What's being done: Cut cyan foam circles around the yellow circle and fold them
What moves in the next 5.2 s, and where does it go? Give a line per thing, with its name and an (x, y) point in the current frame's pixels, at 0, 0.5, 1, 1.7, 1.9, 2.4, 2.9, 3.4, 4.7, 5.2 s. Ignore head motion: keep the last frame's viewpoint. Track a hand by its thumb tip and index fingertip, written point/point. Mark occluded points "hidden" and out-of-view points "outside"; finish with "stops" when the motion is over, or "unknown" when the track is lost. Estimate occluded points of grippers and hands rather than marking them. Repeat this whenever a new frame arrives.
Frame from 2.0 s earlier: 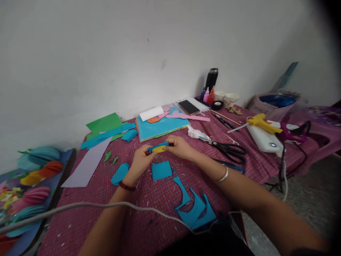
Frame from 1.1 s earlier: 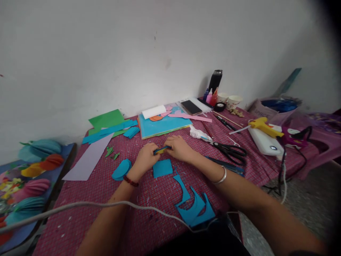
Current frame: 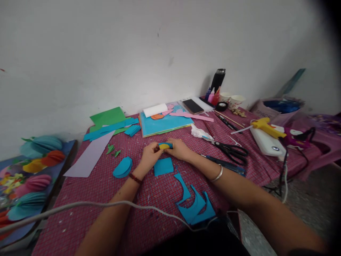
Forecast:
yellow semicircle template: (164, 146) (162, 144) (161, 143) (159, 141) (160, 140) (161, 158) (175, 173) (172, 178) (136, 182) (139, 182)
folded cyan foam piece: (165, 145) (162, 141) (162, 139) (162, 136) (163, 136) (161, 150) (174, 164) (173, 170) (133, 174) (135, 174)
black scissors: (229, 149) (229, 149) (229, 149) (229, 149) (229, 149) (229, 149) (229, 149) (229, 149) (227, 150) (239, 155)
left hand: (163, 150)/(161, 151) (158, 145)/(155, 149) (159, 146)/(156, 149) (163, 143)/(162, 143) (164, 143)/(162, 143) (168, 160)/(167, 159) (186, 178)/(181, 179) (181, 180)/(176, 184) (142, 178)/(142, 188) (144, 180)/(144, 183)
right hand: (165, 150)/(165, 150) (167, 145)/(169, 146) (166, 145)/(164, 146) (170, 134)/(166, 147) (162, 144)/(165, 149) (168, 162)/(179, 165) (183, 177)/(186, 179) (183, 190)/(187, 188) (236, 157)/(228, 148) (246, 170)/(226, 148)

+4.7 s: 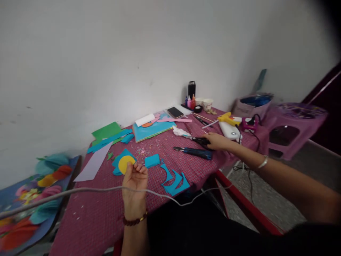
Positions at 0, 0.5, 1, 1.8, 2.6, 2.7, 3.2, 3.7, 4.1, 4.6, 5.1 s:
yellow semicircle template: (126, 164) (129, 164) (115, 170) (120, 166) (122, 166) (122, 166) (124, 166) (125, 165) (124, 165) (128, 166) (128, 166)
folded cyan foam piece: (124, 159) (126, 159) (111, 165) (116, 163) (118, 162) (118, 163) (120, 160) (121, 161) (121, 159) (126, 161) (126, 160)
black scissors: (200, 141) (198, 140) (185, 152) (154, 179) stops
left hand: (131, 162)/(130, 167) (133, 164)/(132, 164) (120, 167)/(117, 168) (125, 164)/(124, 166) (124, 164)/(125, 165) (125, 164)/(125, 164) (129, 163)/(128, 165) (130, 163)/(128, 166) (130, 164)/(126, 164) (135, 165)/(131, 166) (135, 165)/(132, 165)
right hand: (206, 145)/(200, 139) (200, 148)/(191, 137) unknown

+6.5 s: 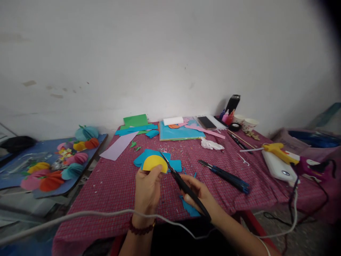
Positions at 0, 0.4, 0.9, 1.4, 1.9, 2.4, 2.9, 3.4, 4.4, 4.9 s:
yellow semicircle template: (155, 163) (153, 163) (155, 165) (159, 167) (171, 174) (172, 176) (176, 177) (182, 179) (186, 194) (189, 199)
folded cyan foam piece: (155, 156) (152, 156) (155, 158) (159, 160) (171, 167) (172, 169) (176, 170) (183, 173) (187, 185) (190, 188)
black scissors: (184, 186) (182, 185) (188, 188) (196, 190) (201, 191) (200, 191) (210, 192) (224, 194) (234, 203) (230, 204)
left hand: (162, 163)/(158, 163) (160, 164)/(157, 164) (162, 167)/(160, 166) (167, 171)/(163, 168) (177, 178)/(174, 174) (178, 182)/(175, 177) (183, 184)/(181, 178) (189, 187)/(189, 181) (187, 203)/(194, 201) (189, 208)/(199, 208)
right hand: (183, 197)/(176, 179) (181, 198)/(175, 180) (189, 202)/(181, 186) (197, 206)/(188, 187) (203, 208)/(189, 191) (198, 210)/(189, 191) (215, 212)/(198, 192) (230, 219)/(207, 195) (244, 226)/(211, 203) (240, 227)/(208, 203)

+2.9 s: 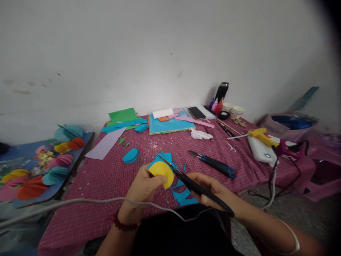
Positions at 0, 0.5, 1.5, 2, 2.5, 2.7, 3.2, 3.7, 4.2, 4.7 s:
yellow semicircle template: (162, 172) (167, 174) (172, 188) (175, 193) (177, 198) (177, 197) (178, 199) (175, 202) (178, 203) (178, 205)
folded cyan foam piece: (162, 165) (168, 168) (174, 179) (176, 182) (177, 183) (177, 182) (177, 183) (177, 186) hidden hidden
black scissors: (193, 185) (205, 187) (214, 194) (211, 196) (215, 198) stops
left hand: (169, 178)/(167, 173) (174, 181)/(175, 175) (173, 197)/(180, 194) (175, 202)/(184, 201) (178, 208)/(189, 206) (177, 207)/(188, 206) (175, 209)/(188, 207) (173, 212)/(184, 214) (175, 212)/(184, 208) (177, 214)/(184, 210)
right hand: (199, 203)/(185, 184) (213, 209)/(193, 187) (225, 215)/(196, 194) (222, 216)/(194, 194) (225, 219)/(198, 194) (225, 217)/(199, 194) (227, 215)/(202, 195) unknown

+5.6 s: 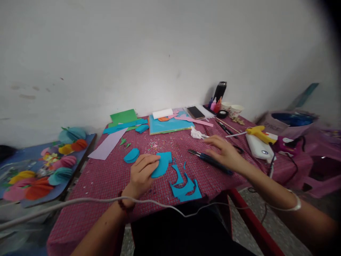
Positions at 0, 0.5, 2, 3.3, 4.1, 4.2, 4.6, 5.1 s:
yellow semicircle template: (160, 166) (153, 153) (160, 152) (170, 139) (171, 137) (171, 138) (166, 150) (163, 152)
folded cyan foam piece: (159, 166) (149, 152) (148, 151) (132, 156) stops
folded cyan foam piece: (166, 156) (166, 156) (166, 156) (170, 154) (169, 154) (166, 150) (165, 147) (159, 151)
left hand: (156, 167)/(162, 167) (151, 153)/(153, 151) (149, 153)/(145, 154) (165, 162)/(166, 157) (157, 155)/(162, 153) (154, 153)/(160, 150) (154, 151)/(157, 141) (162, 154)/(156, 159)
right hand: (207, 151)/(202, 144) (155, 150)/(157, 153) (159, 153)/(160, 152) (169, 139)/(170, 140) (170, 138)/(172, 138) (169, 139)/(170, 140) (165, 151)/(166, 152) (164, 154)/(166, 155)

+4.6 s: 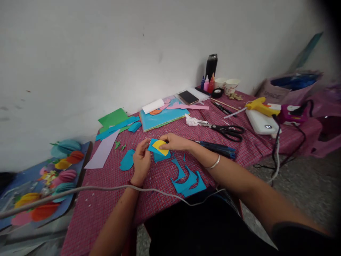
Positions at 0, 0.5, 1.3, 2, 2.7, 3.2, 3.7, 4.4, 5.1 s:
yellow semicircle template: (160, 147) (158, 150) (157, 140) (157, 142) (158, 144) (159, 143) (155, 140) (158, 141) (158, 139)
folded cyan foam piece: (156, 146) (153, 150) (155, 139) (155, 140) (156, 142) (157, 141) (151, 137) (153, 138) (156, 135)
left hand: (148, 151)/(149, 140) (157, 152)/(152, 158) (154, 145)/(156, 140) (152, 145)/(147, 134) (153, 147)/(154, 144) (153, 147)/(155, 142) (152, 144)/(152, 144) (156, 145)/(153, 145) (151, 138)/(149, 140)
right hand: (160, 149)/(161, 149) (160, 152)/(162, 152) (162, 140)/(163, 141) (163, 142)/(164, 143) (163, 144)/(165, 141) (165, 142)/(165, 142) (158, 136)/(162, 141) (159, 134)/(161, 139) (159, 136)/(160, 137)

